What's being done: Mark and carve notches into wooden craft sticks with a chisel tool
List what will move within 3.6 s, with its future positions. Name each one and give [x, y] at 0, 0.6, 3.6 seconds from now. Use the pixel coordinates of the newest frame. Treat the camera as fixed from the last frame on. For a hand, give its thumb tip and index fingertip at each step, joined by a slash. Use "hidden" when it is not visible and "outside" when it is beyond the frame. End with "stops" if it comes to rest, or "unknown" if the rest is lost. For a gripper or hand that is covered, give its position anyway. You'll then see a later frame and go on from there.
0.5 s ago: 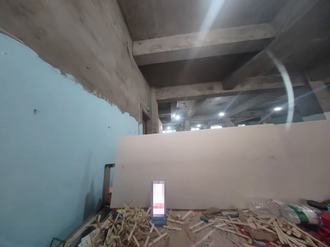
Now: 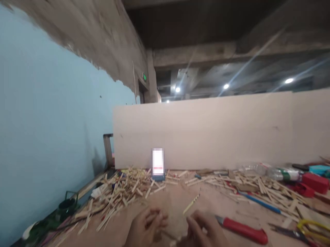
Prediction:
wooden craft stick: [169, 236] [165, 235] outside
left hand: [163, 207]/[162, 210] [164, 215]/[161, 215] unknown
right hand: [181, 215]/[184, 228] [178, 220]/[187, 244] unknown

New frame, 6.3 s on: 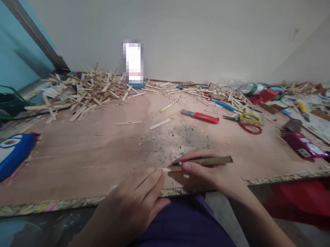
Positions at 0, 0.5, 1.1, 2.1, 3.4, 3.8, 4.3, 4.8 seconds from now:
metal chisel tool: [204, 161] [198, 160] [191, 159] [199, 156] [198, 157] [196, 159] [198, 161] [197, 163]
left hand: [168, 195]/[167, 176] [159, 191]/[169, 177] [154, 191]/[168, 176] [156, 199]/[169, 178] [164, 197]/[170, 176] [169, 196]/[171, 177] [171, 190]/[171, 175] [169, 187]/[171, 176]
right hand: [178, 162]/[178, 161] [175, 166]/[174, 163] [172, 167]/[171, 161] [175, 167]/[173, 167] [174, 168]/[174, 168] [174, 168]/[175, 169] [176, 171]/[176, 173] [176, 171]/[176, 175]

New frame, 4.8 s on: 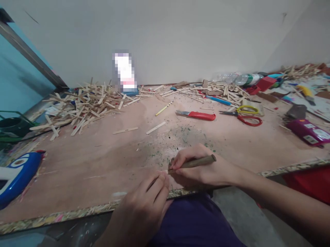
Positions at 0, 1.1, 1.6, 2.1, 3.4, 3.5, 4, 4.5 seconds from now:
metal chisel tool: [194, 163] [199, 161] [197, 162] [193, 159] [196, 164] [196, 163] [197, 163] [200, 159]
right hand: [173, 173]/[175, 177] [176, 170]/[181, 174] [173, 172]/[175, 174] [171, 171]/[172, 172] [171, 171]/[178, 176] [172, 171]/[179, 176] [174, 169]/[181, 176] [176, 165]/[178, 170]

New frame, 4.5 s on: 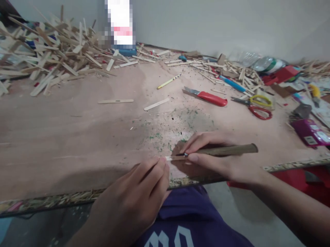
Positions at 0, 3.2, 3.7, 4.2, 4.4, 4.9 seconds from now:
metal chisel tool: [218, 152] [196, 123] [193, 130] stops
wooden craft stick: [173, 158] [163, 139] stops
left hand: [170, 183]/[171, 166] [166, 157]/[166, 129] [166, 160]/[162, 129] [166, 160]/[162, 128] [166, 159]/[162, 126] [167, 159]/[163, 124]
right hand: [182, 155]/[185, 161] [167, 130]/[166, 123] [167, 141]/[168, 140] stops

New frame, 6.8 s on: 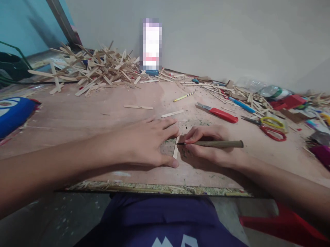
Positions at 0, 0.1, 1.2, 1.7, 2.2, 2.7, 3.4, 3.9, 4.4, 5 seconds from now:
metal chisel tool: [211, 144] [212, 144] [211, 149] [211, 148] [212, 136] [213, 134] [208, 139] [208, 140] [210, 147] [215, 144]
left hand: [179, 165]/[176, 136] [179, 165]/[176, 136] [177, 164]/[175, 132] [178, 165]/[175, 133] [168, 160]/[183, 125] [167, 143]/[168, 148] [168, 141]/[169, 151] [167, 141]/[169, 150] [159, 149]/[157, 155] [161, 144]/[156, 154]
right hand: [180, 148]/[188, 150] [180, 149]/[188, 150] [181, 153]/[188, 157] [182, 154]/[189, 156] [186, 142]/[188, 145] [187, 140]/[187, 141] [181, 147]/[183, 147] [182, 146]/[183, 148] [182, 151]/[188, 153] [187, 147]/[193, 150]

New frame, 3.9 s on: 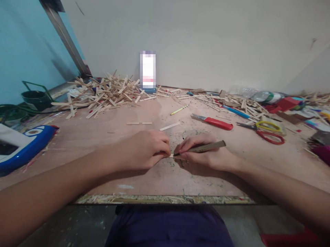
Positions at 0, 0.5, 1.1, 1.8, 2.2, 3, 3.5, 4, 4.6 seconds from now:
metal chisel tool: [201, 149] [204, 156] [207, 153] [207, 151] [205, 154] [203, 151] [203, 152] [204, 160] [204, 156]
wooden craft stick: [173, 156] [174, 156] [175, 156] [171, 163] [172, 161] stops
left hand: [166, 152]/[168, 161] [159, 161]/[158, 167] [160, 156]/[156, 165] [159, 153]/[161, 165] [166, 162]/[181, 161] [171, 172]/[182, 149] stops
right hand: [179, 156]/[180, 158] [178, 161]/[184, 163] [182, 157]/[189, 160] [184, 156]/[186, 160] [182, 161]/[186, 164] [180, 158]/[181, 160] stops

